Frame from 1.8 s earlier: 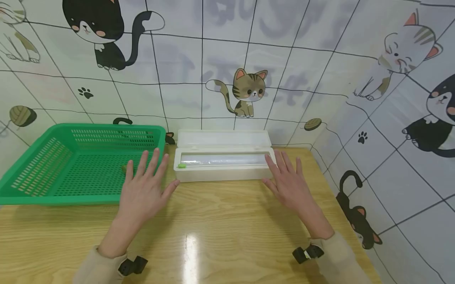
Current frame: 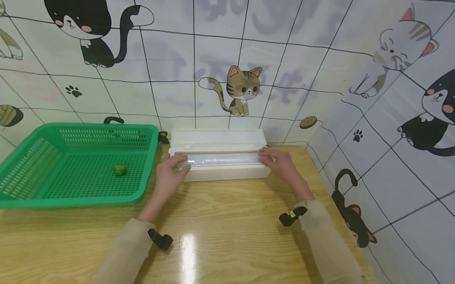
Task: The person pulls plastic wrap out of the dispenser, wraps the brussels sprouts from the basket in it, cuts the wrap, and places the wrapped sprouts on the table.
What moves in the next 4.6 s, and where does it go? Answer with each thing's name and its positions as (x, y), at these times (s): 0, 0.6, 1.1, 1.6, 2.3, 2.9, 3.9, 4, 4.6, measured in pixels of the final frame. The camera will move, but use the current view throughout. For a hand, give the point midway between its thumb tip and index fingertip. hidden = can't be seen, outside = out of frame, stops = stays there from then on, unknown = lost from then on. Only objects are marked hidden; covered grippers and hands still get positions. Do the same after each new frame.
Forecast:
clear plastic wrap sheet: (223, 160) (224, 160) (224, 159) (224, 156) (224, 154) (225, 152) (227, 151) (227, 152) (231, 156)
left hand: (191, 161) (188, 159) (188, 155) (187, 147) (185, 143) (185, 140) (184, 141) (184, 143) (181, 153)
right hand: (262, 157) (265, 154) (266, 152) (267, 152) (270, 147) (277, 143) (288, 141) (289, 142) (297, 151)

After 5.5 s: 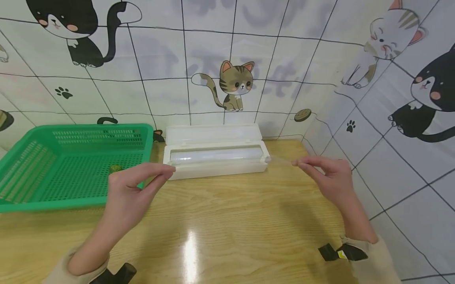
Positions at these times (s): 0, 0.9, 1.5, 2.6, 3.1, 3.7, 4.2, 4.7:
clear plastic wrap sheet: (227, 162) (226, 180) (225, 189) (222, 193) (221, 194) (220, 196) (215, 196) (215, 197)
left hand: (174, 174) (175, 223) (185, 234) (181, 243) (179, 245) (167, 243) (160, 238) (160, 238)
right hand: (301, 165) (304, 203) (287, 220) (274, 227) (274, 230) (277, 231) (264, 228) (267, 230)

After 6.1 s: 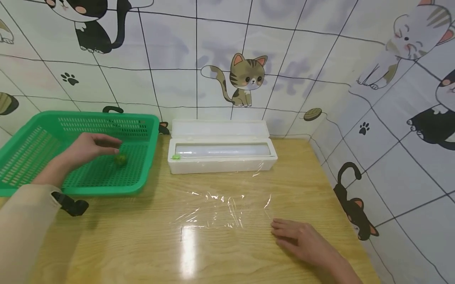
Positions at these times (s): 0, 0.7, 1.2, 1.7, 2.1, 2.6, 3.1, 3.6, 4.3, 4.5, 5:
green brussels sprout: (121, 159) (121, 159) (122, 151) (140, 145) (174, 157) (222, 192) (227, 198) stops
left hand: (123, 147) (123, 158) (125, 151) (143, 146) (176, 160) (225, 193) (231, 201) (232, 200) (232, 198) (231, 197) (198, 212)

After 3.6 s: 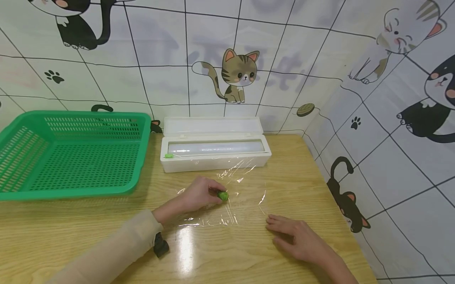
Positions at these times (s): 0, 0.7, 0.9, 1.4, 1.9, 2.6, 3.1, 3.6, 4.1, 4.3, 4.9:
clear plastic wrap sheet: (218, 195) (218, 195) (218, 195) (218, 195) (218, 194) (219, 192) (219, 189) (219, 185) (219, 183) stops
left hand: (227, 197) (226, 196) (225, 195) (192, 211) (176, 226) (173, 220) (172, 205) (173, 194) (176, 187) stops

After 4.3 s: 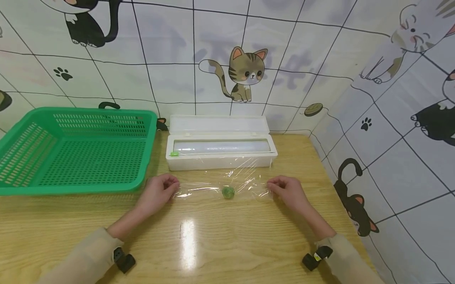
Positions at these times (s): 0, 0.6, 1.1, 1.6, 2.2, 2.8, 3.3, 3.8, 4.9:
green brussels sprout: (227, 192) (228, 189) (228, 189) (228, 189) (229, 188) (227, 184) (229, 180) (228, 176) (226, 175)
left hand: (181, 185) (181, 188) (179, 187) (195, 185) (228, 194) (227, 188) (229, 182) (229, 178) (227, 175)
right hand: (271, 185) (268, 185) (271, 184) (269, 182) (237, 194) (234, 189) (234, 184) (233, 177) (230, 177)

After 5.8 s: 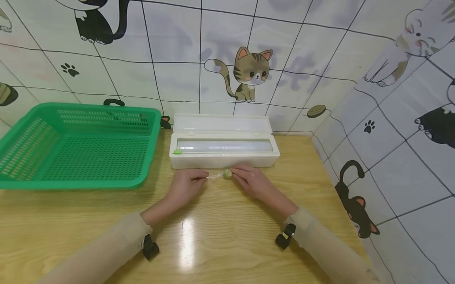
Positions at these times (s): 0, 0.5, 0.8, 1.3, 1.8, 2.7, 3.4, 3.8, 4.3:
left hand: (209, 177) (182, 171) (177, 164) (181, 151) stops
right hand: (235, 174) (231, 170) (215, 160) (198, 151) (183, 149) (172, 152) (175, 155) (177, 155) (179, 154)

